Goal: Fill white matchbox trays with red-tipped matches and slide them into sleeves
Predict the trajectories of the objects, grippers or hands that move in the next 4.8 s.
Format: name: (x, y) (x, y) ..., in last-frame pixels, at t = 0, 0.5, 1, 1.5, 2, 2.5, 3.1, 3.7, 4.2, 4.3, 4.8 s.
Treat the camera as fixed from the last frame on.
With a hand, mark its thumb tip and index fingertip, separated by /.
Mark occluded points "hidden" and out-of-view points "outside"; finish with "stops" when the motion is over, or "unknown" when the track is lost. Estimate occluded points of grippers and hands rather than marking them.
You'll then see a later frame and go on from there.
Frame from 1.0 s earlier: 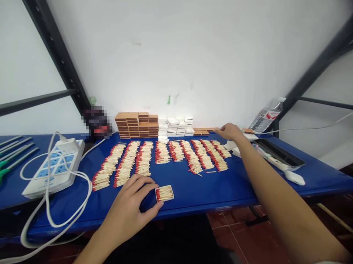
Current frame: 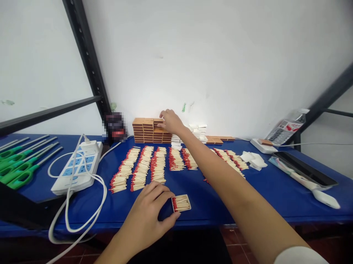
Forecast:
white matchbox tray full of matches: (181, 203) (181, 204) (180, 201) (177, 196) (177, 192) (180, 198) hidden hidden hidden hidden hidden
orange matchbox sleeve: (158, 120) (159, 120) (178, 129) (195, 180) (195, 191) (194, 192) (188, 202) (234, 138) (232, 141) (232, 140) (229, 139)
orange matchbox sleeve: (158, 122) (159, 123) (177, 132) (192, 185) (192, 180) stops
orange matchbox sleeve: hidden (159, 126) (173, 136) (169, 148) stops
left hand: (176, 210)/(177, 199) (177, 211)/(177, 200) (175, 207)/(176, 198) (173, 200)/(174, 192) (171, 198)/(172, 187) (177, 208)/(176, 193) (183, 231)/(177, 195) (175, 204)/(176, 195) stops
right hand: (159, 126)/(160, 120) (159, 125)/(159, 119) (177, 137)/(180, 134) (196, 189)/(198, 179) (193, 202)/(191, 186) (193, 204)/(192, 185) (189, 212)/(186, 188) (228, 142)/(231, 138) (226, 143)/(229, 140) (225, 144)/(228, 138) (221, 143)/(227, 137)

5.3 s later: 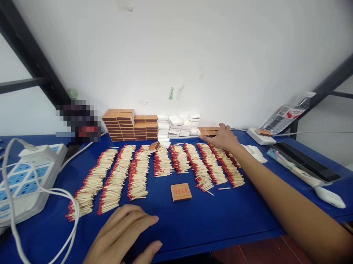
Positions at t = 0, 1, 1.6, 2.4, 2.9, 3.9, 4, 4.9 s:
right hand: (198, 136)/(217, 126) (198, 136)/(216, 126) (199, 137)/(215, 126) (210, 134)/(227, 125) (214, 133)/(231, 127) (179, 141)/(179, 142) (171, 143)/(172, 142) (170, 139)/(170, 138)

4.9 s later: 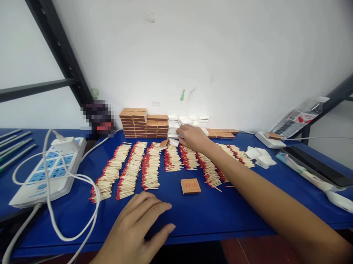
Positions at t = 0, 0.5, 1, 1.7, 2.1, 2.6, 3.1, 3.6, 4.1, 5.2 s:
orange matchbox sleeve: (190, 186) (190, 186) (190, 186) (190, 186) (190, 186) (172, 188) stops
white matchbox tray: hidden hidden (181, 126) (172, 201) (170, 210) (176, 215) (178, 218) stops
small bunch of red-tipped matches: hidden hidden hidden hidden hidden hidden (217, 187) (218, 188) (217, 190) (232, 186)
left hand: (170, 221)/(172, 208) (170, 222)/(172, 208) (169, 221)/(172, 209) (169, 214)/(166, 192) (167, 214)/(168, 203) (172, 223)/(173, 209) (171, 225)/(172, 214) (171, 225)/(172, 214) stops
right hand: (179, 137)/(179, 136) (179, 133)/(180, 134) (182, 132)/(180, 133) (181, 195)/(183, 197) (199, 200)/(193, 179) (180, 176)/(182, 169) (215, 184)/(215, 183) (221, 187)/(226, 193) (221, 188)/(226, 194) (235, 185)/(234, 183)

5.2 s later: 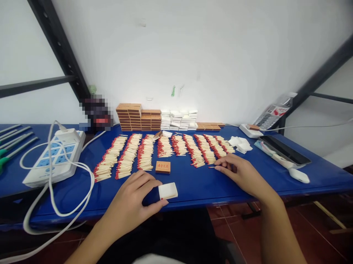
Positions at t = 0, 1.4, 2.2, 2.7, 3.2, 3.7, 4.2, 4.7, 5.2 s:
small bunch of red-tipped matches: (214, 167) (168, 193) (169, 195) (169, 194) hidden hidden hidden hidden hidden
small bunch of red-tipped matches: hidden hidden (201, 167) (175, 184) hidden hidden hidden hidden hidden
small bunch of red-tipped matches: hidden hidden hidden hidden hidden (200, 167) (200, 168) (185, 176) (170, 189)
right hand: (215, 166)/(216, 166) (171, 191)/(170, 193) (204, 165)/(202, 168) (181, 181)/(181, 184) (198, 166)/(195, 168) (203, 165)/(202, 168) (203, 167)/(203, 170) (188, 173)/(189, 177) (176, 186)/(174, 187)

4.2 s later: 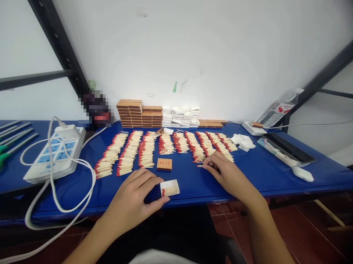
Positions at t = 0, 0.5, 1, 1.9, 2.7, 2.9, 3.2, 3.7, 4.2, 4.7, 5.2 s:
small bunch of red-tipped matches: (202, 166) (186, 174) (171, 187) hidden hidden hidden hidden hidden hidden hidden hidden
small bunch of red-tipped matches: hidden hidden hidden (200, 161) (201, 166) (200, 166) (187, 173) hidden hidden hidden hidden
small bunch of red-tipped matches: hidden hidden hidden hidden hidden hidden hidden hidden (201, 164) (176, 182) hidden
right hand: (205, 164)/(205, 167) (190, 171)/(191, 174) (178, 183)/(176, 184) (206, 161)/(207, 165) (205, 164)/(207, 168) (205, 164)/(207, 169) (193, 170)/(193, 174) (193, 168)/(193, 170) (205, 161)/(206, 165) (181, 179)/(181, 183) (200, 164)/(196, 163)

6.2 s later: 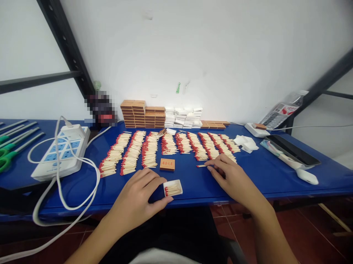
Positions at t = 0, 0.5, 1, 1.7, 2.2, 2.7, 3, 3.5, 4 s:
small bunch of red-tipped matches: (202, 166) (199, 170) (175, 186) hidden hidden hidden hidden hidden hidden
small bunch of red-tipped matches: hidden hidden hidden (203, 159) (203, 159) (201, 164) (179, 182) hidden hidden
right hand: (209, 166)/(205, 166) (203, 168)/(204, 173) (183, 181)/(182, 183) (207, 161)/(203, 160) (207, 161)/(203, 161) (204, 161)/(205, 165) (184, 179)/(184, 183) (200, 165)/(197, 166) (208, 162)/(208, 166)

